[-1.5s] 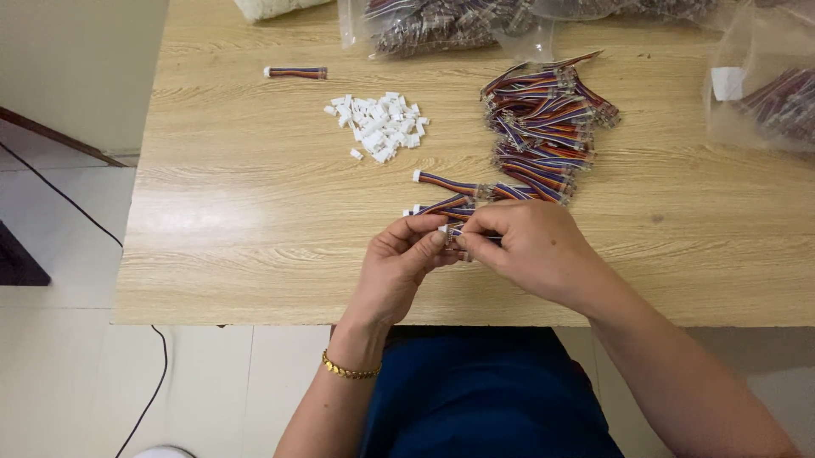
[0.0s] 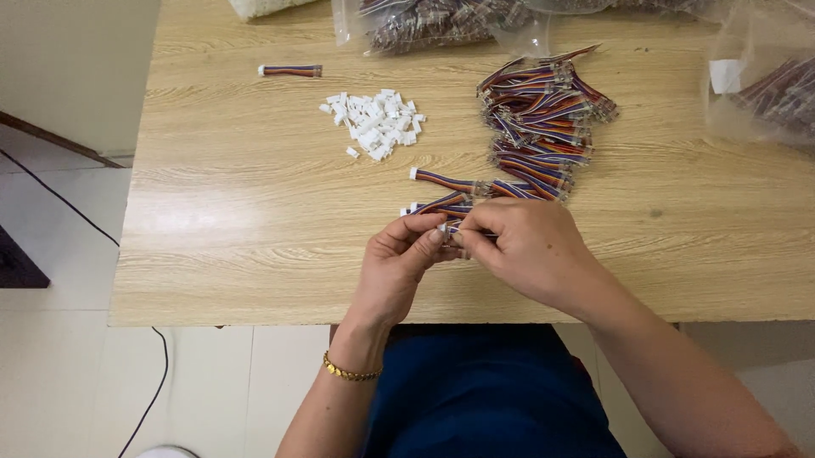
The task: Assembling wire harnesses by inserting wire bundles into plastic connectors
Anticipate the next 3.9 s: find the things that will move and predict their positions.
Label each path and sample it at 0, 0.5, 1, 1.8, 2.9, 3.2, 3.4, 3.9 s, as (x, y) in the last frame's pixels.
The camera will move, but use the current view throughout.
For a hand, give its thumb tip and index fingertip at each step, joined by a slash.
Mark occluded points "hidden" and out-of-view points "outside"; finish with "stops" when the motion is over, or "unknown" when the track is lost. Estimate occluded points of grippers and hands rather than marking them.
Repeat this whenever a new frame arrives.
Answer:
multicolored wire bundle: (474, 233) (462, 228) (461, 227) (459, 224) (458, 227) (457, 225) (454, 224) (457, 215)
white plastic connector: (443, 232) (443, 227) (441, 226) (443, 223) (443, 226) (442, 224) (441, 223) (444, 214)
right hand: (465, 234)/(471, 244) (467, 229)/(471, 240) (461, 225)/(459, 230) (462, 223)/(467, 231) (454, 223)/(469, 234) (454, 223)/(464, 234) (451, 224)/(465, 234) (458, 214)/(464, 224)

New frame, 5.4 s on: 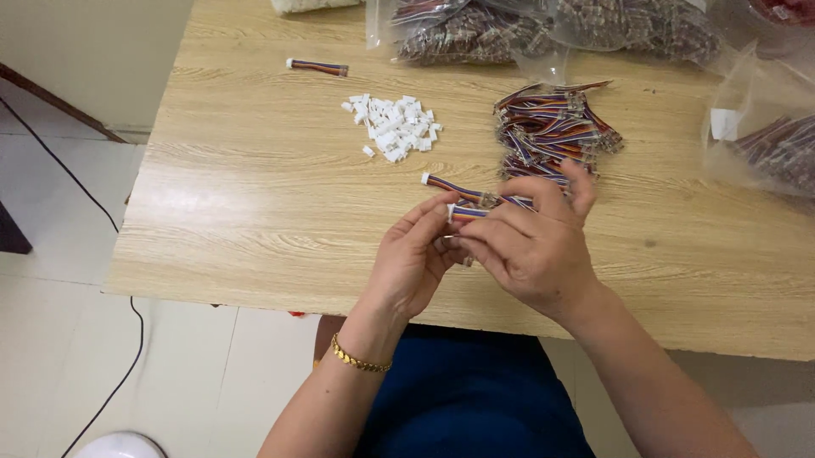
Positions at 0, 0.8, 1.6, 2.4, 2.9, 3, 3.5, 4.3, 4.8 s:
multicolored wire bundle: (474, 214) (475, 217) (471, 219) (447, 229) (455, 235) hidden hidden hidden hidden
white plastic connector: (451, 212) (452, 216) (449, 218) (415, 225) hidden hidden hidden hidden hidden
bunch of wire harnesses with white connectors: (463, 200) (463, 200) (463, 200) (463, 200) (463, 200) (472, 206) (444, 215) (294, 171) (274, 190)
multicolored wire bundle: hidden hidden hidden hidden (527, 217) (526, 215) (536, 207) (479, 190) (480, 204)
left hand: (444, 209)/(456, 196) (446, 214)/(457, 198) (449, 218)/(458, 200) (414, 226)/(417, 213) (438, 224)/(433, 197) (472, 238)/(465, 188) (456, 227)/(442, 197) (312, 167)/(298, 148) (462, 210)/(470, 211)
right hand: (459, 234)/(469, 231) (476, 222)/(481, 230) (469, 221)/(478, 229) (482, 232)/(480, 219) (534, 239)/(542, 223) (530, 234)/(539, 217) (532, 217)/(543, 211) (497, 200)/(506, 173) (490, 198)/(498, 163)

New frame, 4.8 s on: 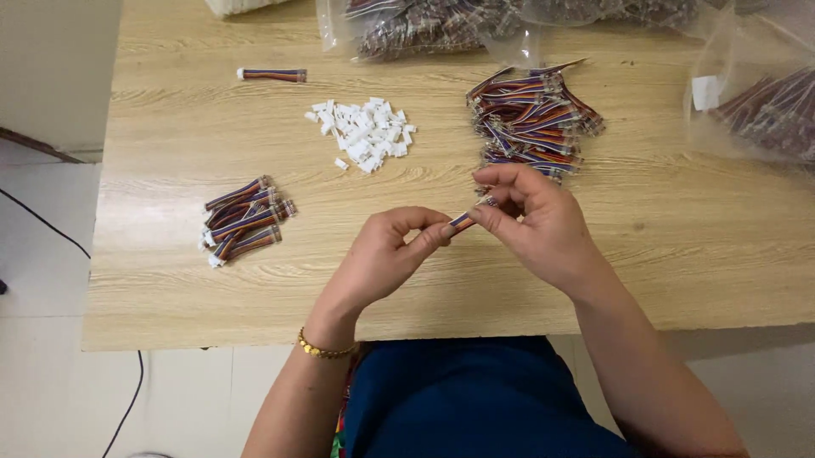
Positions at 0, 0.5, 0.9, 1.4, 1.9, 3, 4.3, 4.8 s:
multicolored wire bundle: (466, 220) (476, 237) (494, 239) (487, 241) (470, 251) (447, 217) (472, 258) (470, 259)
white plastic connector: (341, 164) (341, 164) (341, 164) (341, 164) (341, 164) (338, 165) (435, 249) (439, 252)
left hand: (449, 229)/(457, 228) (456, 244)/(460, 247) (463, 248)/(470, 256) (456, 245)/(458, 250) (461, 248)/(458, 250) (352, 177)/(333, 161) (420, 246)/(436, 233) (426, 246)/(434, 228)
right hand: (476, 214)/(481, 175) (495, 218)/(501, 176) (527, 218)/(536, 181) (514, 235)/(510, 202) (472, 251)/(476, 254) (440, 219)/(439, 223) (466, 257)/(468, 267) (463, 266)/(466, 277)

